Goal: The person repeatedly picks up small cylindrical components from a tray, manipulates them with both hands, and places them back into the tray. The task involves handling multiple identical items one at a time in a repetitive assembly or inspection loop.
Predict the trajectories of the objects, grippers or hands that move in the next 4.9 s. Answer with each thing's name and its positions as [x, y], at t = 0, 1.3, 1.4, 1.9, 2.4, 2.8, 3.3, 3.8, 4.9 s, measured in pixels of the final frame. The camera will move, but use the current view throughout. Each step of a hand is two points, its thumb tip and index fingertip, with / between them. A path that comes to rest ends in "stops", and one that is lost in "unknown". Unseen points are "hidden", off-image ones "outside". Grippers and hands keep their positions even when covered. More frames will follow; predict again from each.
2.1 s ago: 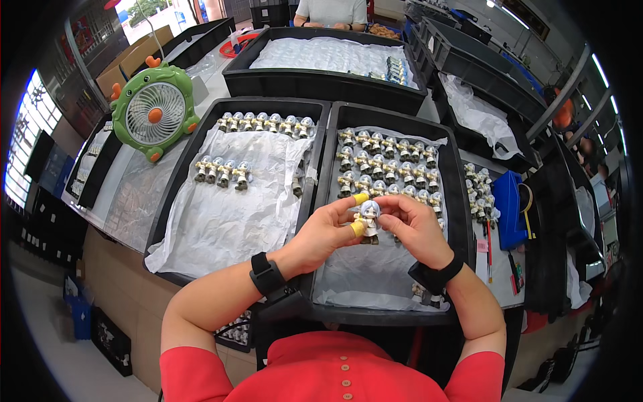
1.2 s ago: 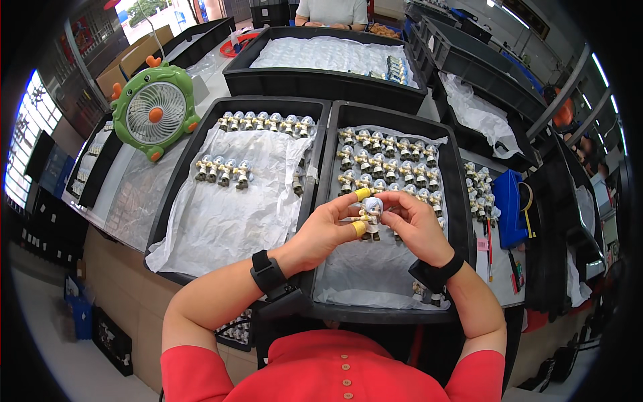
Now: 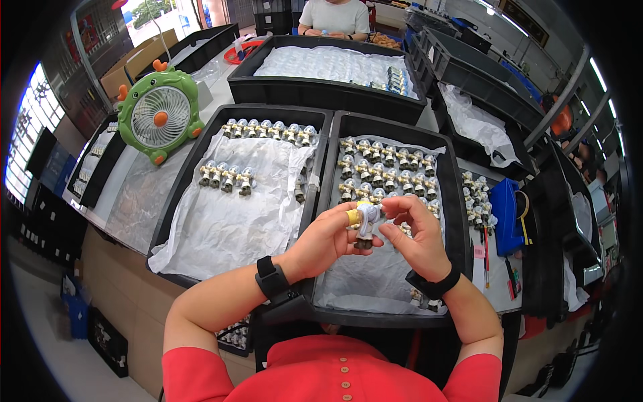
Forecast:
left hand: [357, 209]/[376, 206] [352, 206]/[376, 208] [351, 207]/[374, 209] [346, 206]/[365, 212] [342, 206]/[362, 208] [354, 211]/[374, 209] [351, 207]/[371, 204] stops
right hand: [381, 230]/[386, 203] [382, 222]/[378, 206] [382, 221]/[376, 207] [373, 220]/[367, 208] [373, 221]/[367, 205] [386, 221]/[380, 206] [384, 222]/[375, 206] [385, 223]/[376, 206] [372, 247]/[371, 204]

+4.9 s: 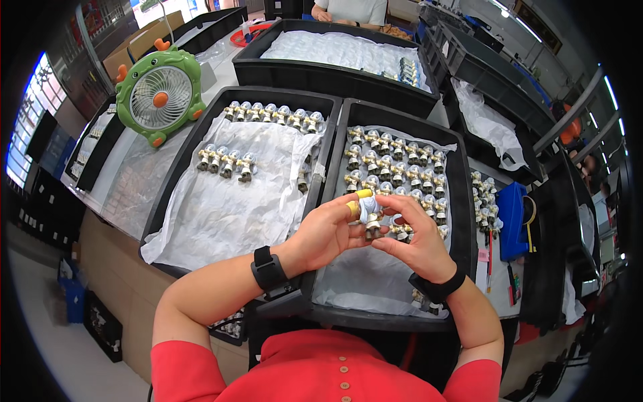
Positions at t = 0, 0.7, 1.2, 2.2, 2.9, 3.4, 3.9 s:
left hand: [358, 203]/[379, 197] [353, 201]/[373, 189] [355, 203]/[373, 190] [373, 222]/[377, 193] [370, 224]/[375, 193] [368, 227]/[376, 194] [372, 229]/[379, 194]
right hand: [378, 245]/[380, 199] [378, 242]/[385, 230] [377, 243]/[387, 225] [389, 221]/[386, 211] [391, 218]/[383, 210] [392, 216]/[382, 207] [391, 215]/[384, 205]

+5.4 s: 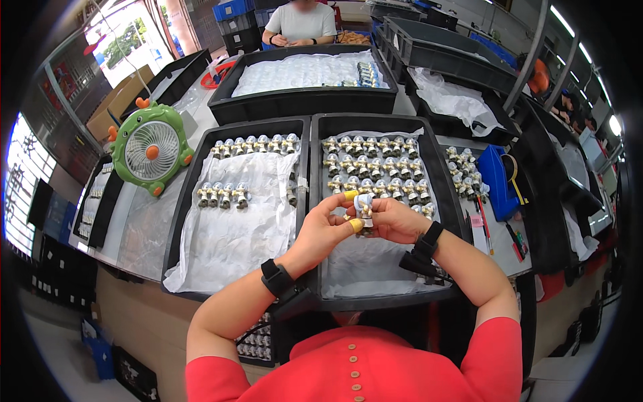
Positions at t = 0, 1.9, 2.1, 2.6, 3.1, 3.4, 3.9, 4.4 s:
small white and gold figurine with pale blue hair: [364, 213] [365, 215] [366, 215] [366, 216] [337, 204] [267, 176] [254, 197] [254, 190]
left hand: [359, 224]/[355, 198] [356, 226]/[355, 198] [356, 226]/[356, 198] [359, 227]/[358, 198] [349, 210]/[346, 182] [276, 182]/[264, 164] [253, 193]/[249, 184] [253, 192]/[252, 179]
right hand: [363, 214]/[348, 209] [363, 214]/[349, 204] [363, 214]/[349, 204] [363, 212]/[350, 205] [365, 210]/[356, 197] [367, 207]/[358, 193] [370, 201]/[362, 191] [359, 230]/[352, 203]

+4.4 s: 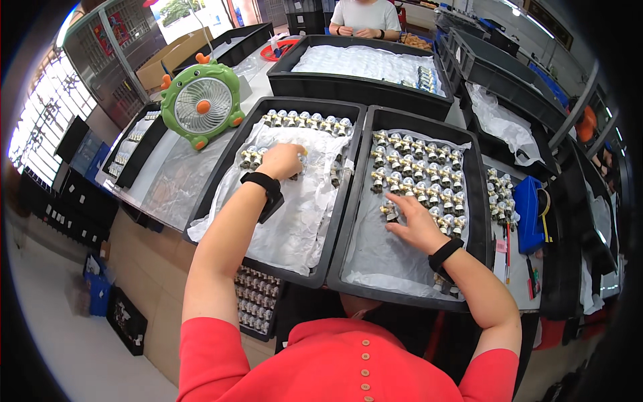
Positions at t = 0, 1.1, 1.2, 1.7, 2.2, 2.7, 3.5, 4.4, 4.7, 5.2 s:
small white and gold figurine with pale blue hair: [389, 211] [393, 187] [393, 188] [394, 185] [394, 186] [395, 187] [398, 195] stops
left hand: [297, 166]/[298, 153] [389, 200]/[392, 168] [389, 200]/[393, 169] [390, 198]/[393, 169] [388, 197]/[391, 170] [387, 192]/[393, 168] [391, 206]/[399, 182] [385, 204]/[402, 182] [391, 191]/[396, 171] [385, 183]/[401, 182]
right hand: [391, 225]/[390, 198] [392, 211]/[399, 177] [392, 211]/[399, 177] [391, 212]/[401, 175] [396, 214]/[403, 178] [395, 215]/[407, 176] [407, 197]/[411, 191] [397, 215]/[408, 184] stops

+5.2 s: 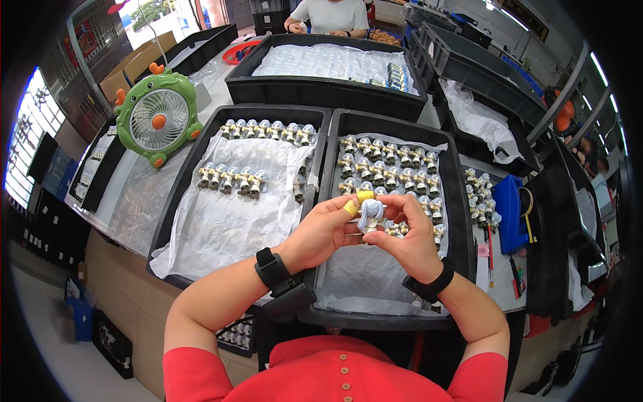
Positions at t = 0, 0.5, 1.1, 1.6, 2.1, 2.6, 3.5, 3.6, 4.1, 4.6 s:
small white and gold figurine with pale blue hair: [371, 217] [367, 217] [367, 214] [376, 210] [555, 289] [490, 382] [488, 380] [488, 380] [481, 401] outside
left hand: [355, 201]/[372, 196] [353, 195]/[374, 193] [356, 201]/[367, 189] [366, 216]/[367, 188] [356, 228]/[362, 204] [349, 222]/[355, 209] [348, 229]/[352, 215] [349, 230]/[353, 217] [352, 235]/[357, 221] [445, 349]/[450, 339]
right hand: [367, 238]/[381, 202] [391, 209]/[387, 191] [372, 233]/[377, 195] [381, 223]/[382, 193] [542, 298]/[554, 276] [485, 385]/[494, 378] [485, 385]/[494, 381] [485, 385]/[495, 381] [486, 374]/[491, 372] outside

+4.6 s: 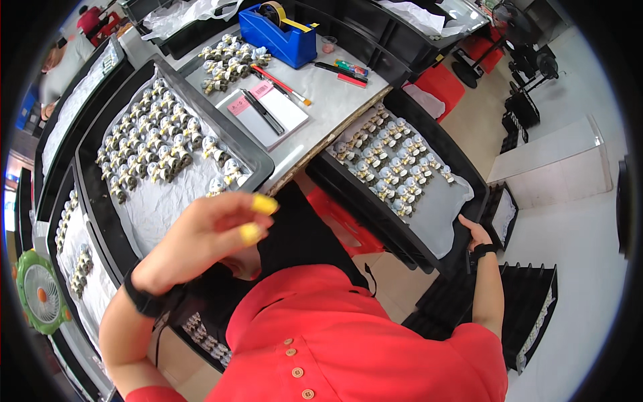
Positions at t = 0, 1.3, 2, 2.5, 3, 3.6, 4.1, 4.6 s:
black paper-lined tray of figurines: [400, 175] [443, 221] [439, 219] [438, 220] [438, 219] [440, 207] [448, 233] [418, 183]
left hand: [257, 230]/[267, 208] [356, 257]/[361, 235] [346, 202]/[334, 174] [355, 199]/[335, 177] [356, 199]/[336, 182] [382, 218]/[385, 193] [401, 253]/[404, 225] [362, 186]/[359, 167]
right hand: [460, 222]/[460, 225] [483, 266]/[481, 264] [478, 274]/[477, 272] [480, 276]/[479, 274] [480, 275]/[479, 273] [478, 276]/[477, 273] [484, 297]/[485, 293] [476, 244]/[474, 238]

